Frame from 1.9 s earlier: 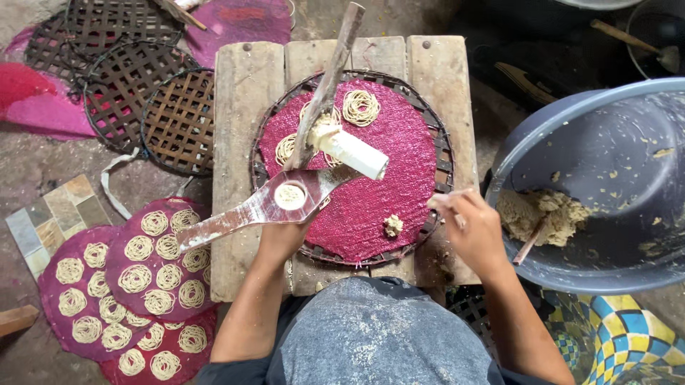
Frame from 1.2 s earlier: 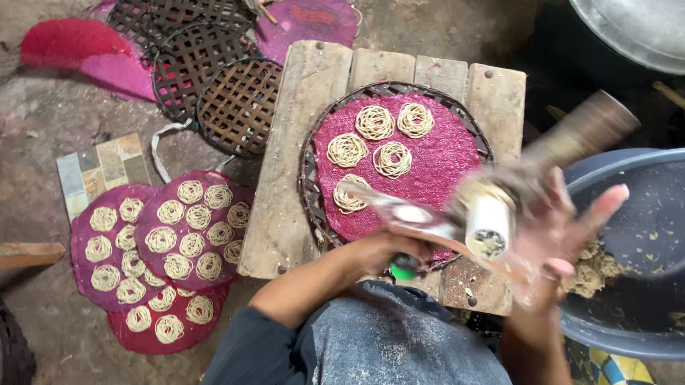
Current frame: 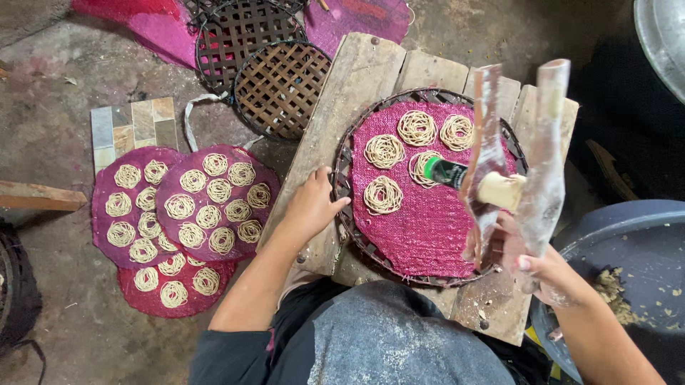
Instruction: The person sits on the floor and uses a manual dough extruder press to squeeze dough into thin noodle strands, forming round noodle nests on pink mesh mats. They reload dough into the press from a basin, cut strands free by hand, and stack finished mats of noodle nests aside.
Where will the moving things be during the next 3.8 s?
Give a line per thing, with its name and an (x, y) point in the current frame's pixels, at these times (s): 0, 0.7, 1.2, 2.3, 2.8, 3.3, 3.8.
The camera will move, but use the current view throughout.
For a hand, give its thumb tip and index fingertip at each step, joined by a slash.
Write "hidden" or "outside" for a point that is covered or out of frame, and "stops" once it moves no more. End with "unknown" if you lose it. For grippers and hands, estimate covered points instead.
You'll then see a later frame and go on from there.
wooden press half with green-tipped barrel: (482, 182) (408, 206) (400, 188) (421, 165) (475, 174) (553, 203) (636, 241)
wooden press half with white plunger: (535, 192) (451, 187) (430, 174) (447, 160) (523, 180) (614, 225) (660, 304)
noodle nest: (382, 196) (382, 196) (382, 196) (382, 196) (384, 198) (392, 201) (514, 218)
left hand: (349, 200)/(327, 168) (339, 107)/(383, 102) (327, 105)/(347, 110) (362, 177)/(372, 151) (384, 217)/(383, 203) (390, 209)/(393, 193) (492, 227)/(527, 205)
right hand: (517, 266)/(479, 223) (481, 205)/(447, 240) (459, 191)/(452, 220) (469, 184)/(456, 186) (539, 229)/(492, 202) (616, 276)/(534, 234) (664, 314)/(589, 271)

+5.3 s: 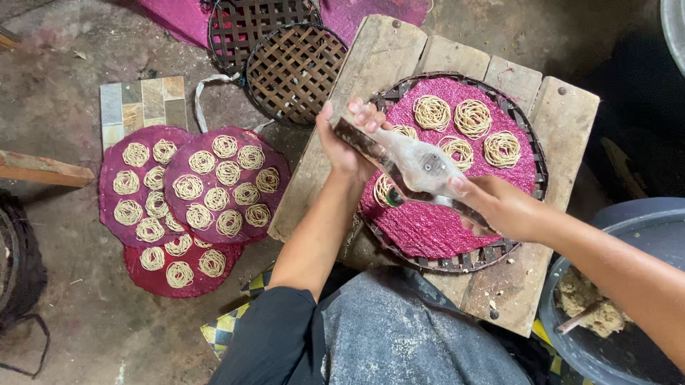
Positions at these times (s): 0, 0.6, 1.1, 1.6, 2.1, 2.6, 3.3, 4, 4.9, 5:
wooden press half with green-tipped barrel: (412, 183) (420, 164) (441, 201) (461, 199) (468, 193) (474, 186) (492, 205) (501, 176) (524, 175) (534, 169)
wooden press half with white plunger: (428, 166) (440, 154) (471, 189) (481, 184) (485, 177) (490, 175) (517, 194) (519, 168) (544, 171) (553, 168)
left hand: (323, 100)/(352, 115) (373, 131)/(394, 145) (373, 112)/(402, 129) (391, 110)/(410, 131) (397, 109)/(416, 128) (421, 140)/(439, 162) (447, 100)/(474, 116) (444, 86)/(460, 109) (476, 143)/(480, 154) (479, 153)/(479, 142)
right hand: (448, 179)/(452, 202) (465, 170)/(466, 160) (496, 206)/(484, 238) (502, 199)/(499, 221) (506, 194)/(512, 201) (517, 197)/(514, 189) (544, 213)/(522, 238) (542, 185)/(538, 186) (565, 193)/(558, 201) (571, 192)/(558, 196)

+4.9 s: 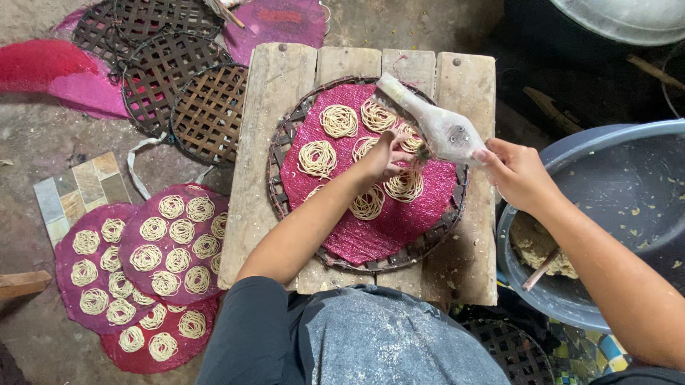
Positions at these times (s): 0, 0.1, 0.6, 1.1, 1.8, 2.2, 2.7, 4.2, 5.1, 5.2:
wooden press half with green-tipped barrel: (439, 144) (445, 136) (526, 197) (537, 195) (361, 280) (413, 308) (479, 228) (413, 211) (401, 208) (399, 209)
wooden press half with white plunger: (454, 136) (461, 130) (548, 195) (557, 201) (374, 277) (437, 338) (597, 291) (462, 193) (449, 187) (447, 189)
wooden dough spatula: (542, 269) (542, 269) (542, 269) (542, 269) (542, 269) (542, 269) hidden (589, 276) (562, 268) (547, 272)
round woven bamboo tray: (367, 174) (367, 174) (367, 174) (378, 164) (372, 177) stops
dark pink mesh mat: (367, 174) (367, 174) (367, 174) (378, 161) (371, 174) stops
left hand: (391, 128)/(404, 136) (395, 137)/(397, 125) (279, 207)/(257, 181) (283, 161)/(278, 131) (374, 279)/(379, 257) (431, 311)/(448, 299) (463, 240)/(475, 246) (422, 237)/(428, 223) (411, 235)/(414, 221) (411, 235)/(415, 223)
right hand: (476, 150)/(478, 159) (480, 148)/(477, 155) (528, 239)/(501, 216) (523, 243)/(501, 212) (394, 305)/(404, 249) (476, 344)/(488, 324) (651, 304)/(660, 298) (592, 301)/(593, 297) (558, 285)/(554, 267) (542, 288)/(541, 276)

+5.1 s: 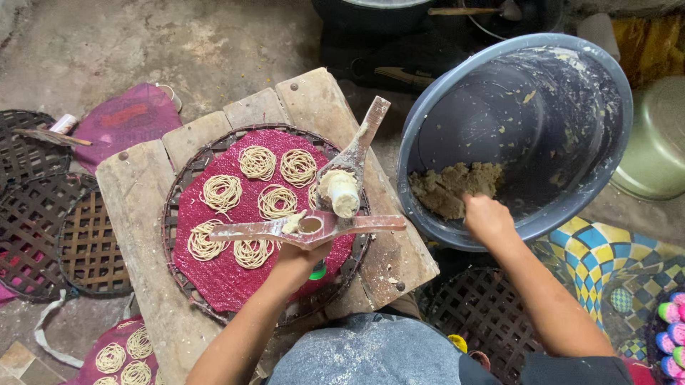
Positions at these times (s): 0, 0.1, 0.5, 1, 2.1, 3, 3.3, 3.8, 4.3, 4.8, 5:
wooden press half with green-tipped barrel: (310, 227) (309, 229) (309, 219) (320, 240) (184, 249) (202, 240) (216, 236) (231, 246) (229, 234) (253, 268) (244, 265)
wooden press half with white plunger: (340, 185) (339, 188) (339, 176) (344, 189) (135, 185) (208, 182) (227, 170) (219, 178) (242, 169) (287, 251) (235, 299)
wooden dough spatula: (468, 197) (462, 206) (442, 225) (375, 225) (207, 229) (319, 185) (441, 186) (441, 213) stops
left hand: (332, 245)/(330, 230) (331, 246)/(330, 232) (332, 237)/(332, 226) (328, 246)/(310, 199) (200, 235)/(127, 222) (232, 246)/(214, 225) (245, 234)/(234, 221) (249, 239)/(205, 208) (263, 240)/(258, 229) (279, 278)/(265, 256) (277, 273)/(260, 251)
right hand: (475, 211)/(466, 197) (467, 220)/(463, 210) (452, 236)/(447, 220) (418, 221)/(404, 211) (265, 233)/(234, 215) (356, 191)/(351, 176) (438, 179)/(424, 165) (233, 246)/(215, 239) (264, 202)/(260, 117) (284, 264)/(255, 231) (256, 295)/(195, 297)

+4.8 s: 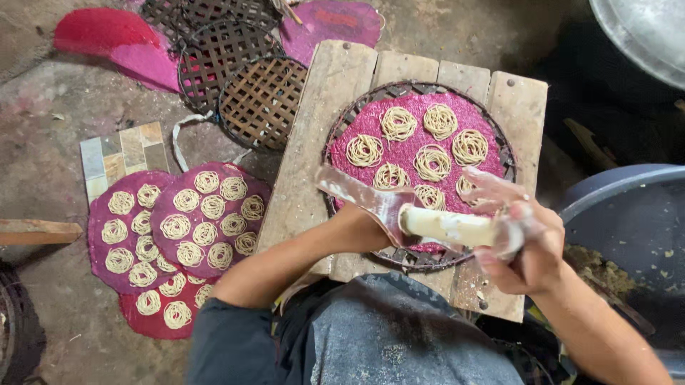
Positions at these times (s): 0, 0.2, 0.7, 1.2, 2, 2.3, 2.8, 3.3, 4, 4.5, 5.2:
wooden press half with green-tipped barrel: (401, 218) (400, 211) (411, 224) (408, 207) (419, 208) (421, 201) (441, 184) (358, 270) (284, 214) (285, 220) (270, 214)
wooden press half with white plunger: (503, 233) (434, 236) (463, 207) (431, 191) (442, 189) (446, 188) (479, 187) (381, 277) (291, 193) (287, 200) (272, 203)
left hand: (415, 242)/(418, 217) (420, 237)/(421, 211) (346, 202)/(398, 122) (326, 129)/(345, 137) (343, 130)/(362, 135) (373, 148)/(394, 153) (366, 197)/(370, 176) (376, 280)/(379, 252) (320, 246)/(318, 229) (310, 241)/(310, 226) (303, 239)/(302, 227)
right hand: (477, 240)/(499, 200) (435, 244)/(426, 213) (505, 232)/(450, 251) (465, 215)/(460, 235) (468, 213)/(481, 242) (478, 210)/(470, 229) (505, 215)/(479, 221) (508, 313)/(468, 264) outside outside outside

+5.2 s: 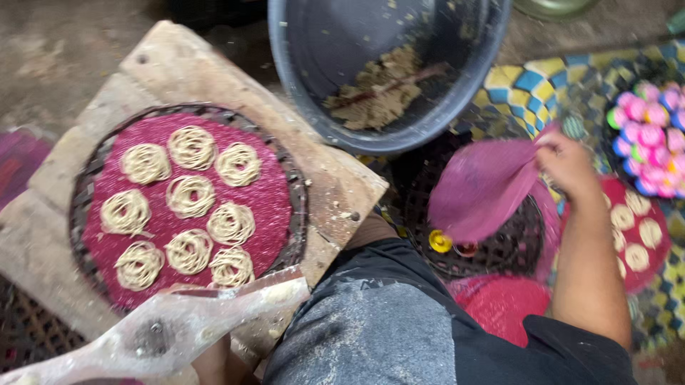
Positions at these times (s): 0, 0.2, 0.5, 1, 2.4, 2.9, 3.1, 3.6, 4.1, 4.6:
wooden press half with green-tipped barrel: (166, 342) (177, 331) (171, 346) outside (138, 233) (112, 240) (95, 255) (93, 232) (105, 193) (50, 209)
wooden press half with white plunger: (153, 337) (160, 335) (162, 344) (125, 384) (116, 203) (90, 221) (73, 239) (75, 213) (94, 171) (29, 189)
light pink mesh mat: (487, 187) (484, 36) outside (85, 130) (146, 196) stops
left hand: (217, 311)/(206, 306) (215, 303)/(203, 298) (195, 314)/(181, 309) (156, 348)/(130, 356) outside outside outside outside (105, 265)/(73, 246) outside
right hand: (538, 150)/(532, 145) (504, 78)/(497, 80) (205, 48)/(197, 49) outside (174, 166)/(204, 164) (107, 220)/(159, 192) (95, 233)/(142, 205) (97, 206)/(128, 181) (121, 168)/(145, 158) (67, 171)/(116, 160)

